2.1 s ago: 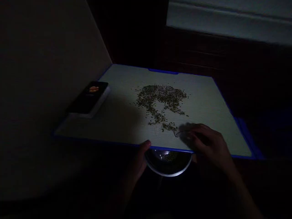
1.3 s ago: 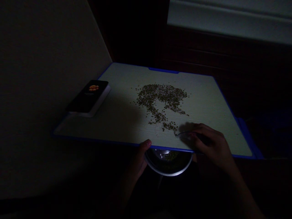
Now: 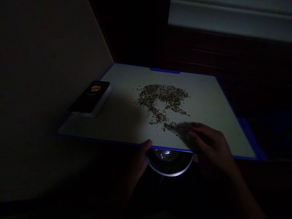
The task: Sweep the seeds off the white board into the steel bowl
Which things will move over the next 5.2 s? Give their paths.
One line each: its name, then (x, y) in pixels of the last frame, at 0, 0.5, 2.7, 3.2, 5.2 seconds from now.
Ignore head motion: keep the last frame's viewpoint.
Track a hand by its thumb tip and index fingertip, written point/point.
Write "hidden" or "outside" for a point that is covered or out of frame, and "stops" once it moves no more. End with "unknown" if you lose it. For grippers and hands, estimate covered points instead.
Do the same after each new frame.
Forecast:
small clear plastic spoon: (177, 129) (170, 140) (181, 138) (180, 146) (167, 128)
right hand: (190, 135)/(185, 132) (180, 145)/(175, 146) (191, 142)/(186, 141) (192, 148)/(186, 147) (176, 134)/(172, 133)

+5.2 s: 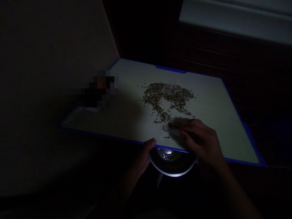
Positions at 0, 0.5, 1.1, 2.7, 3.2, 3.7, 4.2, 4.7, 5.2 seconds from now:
small clear plastic spoon: (172, 128) (174, 134) (172, 140) (169, 141) (172, 135) (191, 126) (189, 125) (180, 124) (190, 114)
right hand: (182, 135)/(177, 133) (181, 137)/(178, 137) (181, 143)/(180, 146) (178, 144)/(174, 145) (182, 140)/(178, 141) (200, 127)/(197, 129) (196, 129)/(192, 128) (187, 130)/(181, 128) (199, 120)/(194, 117)

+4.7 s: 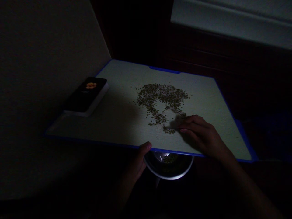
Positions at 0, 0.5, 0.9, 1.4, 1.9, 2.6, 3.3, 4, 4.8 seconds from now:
small clear plastic spoon: (176, 126) (185, 115) (181, 122) (182, 129) (168, 130) (169, 126) (197, 130) (206, 146) (198, 149)
steel bowl: (168, 164) (169, 164) (169, 163) (169, 164) (169, 163) (170, 165) (171, 164) (174, 165) (172, 166)
left hand: (152, 142)/(155, 141) (151, 142)/(154, 140) (150, 142)/(154, 137) (151, 142)/(155, 137) (151, 142)/(155, 139) (151, 141)/(155, 137) (150, 140)/(155, 140) (159, 143)/(160, 144) (153, 144)/(157, 139)
right hand: (183, 132)/(177, 130) (194, 121)/(189, 118) (192, 127)/(184, 123) (191, 134)/(186, 130) (180, 131)/(173, 131) (180, 129)/(173, 128) (212, 134)/(209, 133) (217, 152)/(213, 148) (207, 155)/(203, 151)

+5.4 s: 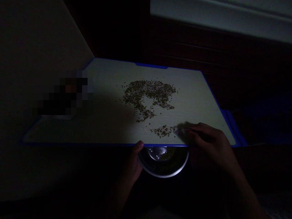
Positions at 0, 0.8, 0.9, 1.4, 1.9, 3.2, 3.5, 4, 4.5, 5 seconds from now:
small clear plastic spoon: (182, 130) (181, 141) (188, 135) (190, 130) (187, 138) (186, 135) (184, 138) (181, 142) (189, 132) (182, 134)
left hand: (143, 141)/(146, 141) (143, 140)/(146, 136) (143, 140)/(146, 135) (143, 140)/(146, 138) (143, 140)/(146, 140) (143, 140)/(147, 135) stops
right hand: (189, 134)/(185, 133) (194, 145)/(190, 145) (204, 138)/(200, 135) (198, 136)/(193, 133) (196, 144)/(192, 142) (194, 141)/(190, 138) (193, 144)/(188, 142) (190, 148)/(186, 147) (197, 138)/(195, 134) (190, 140)/(185, 136)

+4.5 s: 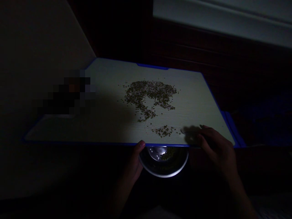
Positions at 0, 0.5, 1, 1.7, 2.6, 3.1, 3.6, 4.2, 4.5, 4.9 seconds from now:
small clear plastic spoon: (190, 132) (183, 134) (178, 139) (185, 132) (178, 138) (175, 141) (178, 133) (172, 139) (171, 141) (172, 133)
right hand: (198, 138)/(195, 134) (191, 140)/(186, 136) (187, 145)/(183, 143) (194, 138)/(191, 136) (186, 143)/(183, 141) (184, 147)/(180, 146) (185, 139)/(180, 137) (180, 146)/(176, 144) (180, 146)/(176, 146) (180, 140)/(175, 136)

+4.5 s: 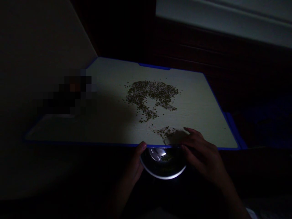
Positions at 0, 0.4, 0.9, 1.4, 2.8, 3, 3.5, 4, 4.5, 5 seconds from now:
small clear plastic spoon: (172, 142) (174, 134) (175, 137) (173, 135) (169, 137) (172, 134) (169, 136) (168, 142) (173, 141) (182, 130)
right hand: (182, 148)/(178, 148) (181, 141)/(177, 138) (182, 141)/(177, 139) (180, 141)/(175, 137) (177, 144)/(172, 142) (179, 141)/(174, 137) (177, 143)/(172, 141) (177, 147)/(171, 146) (183, 146)/(178, 145) (191, 136)/(188, 132)

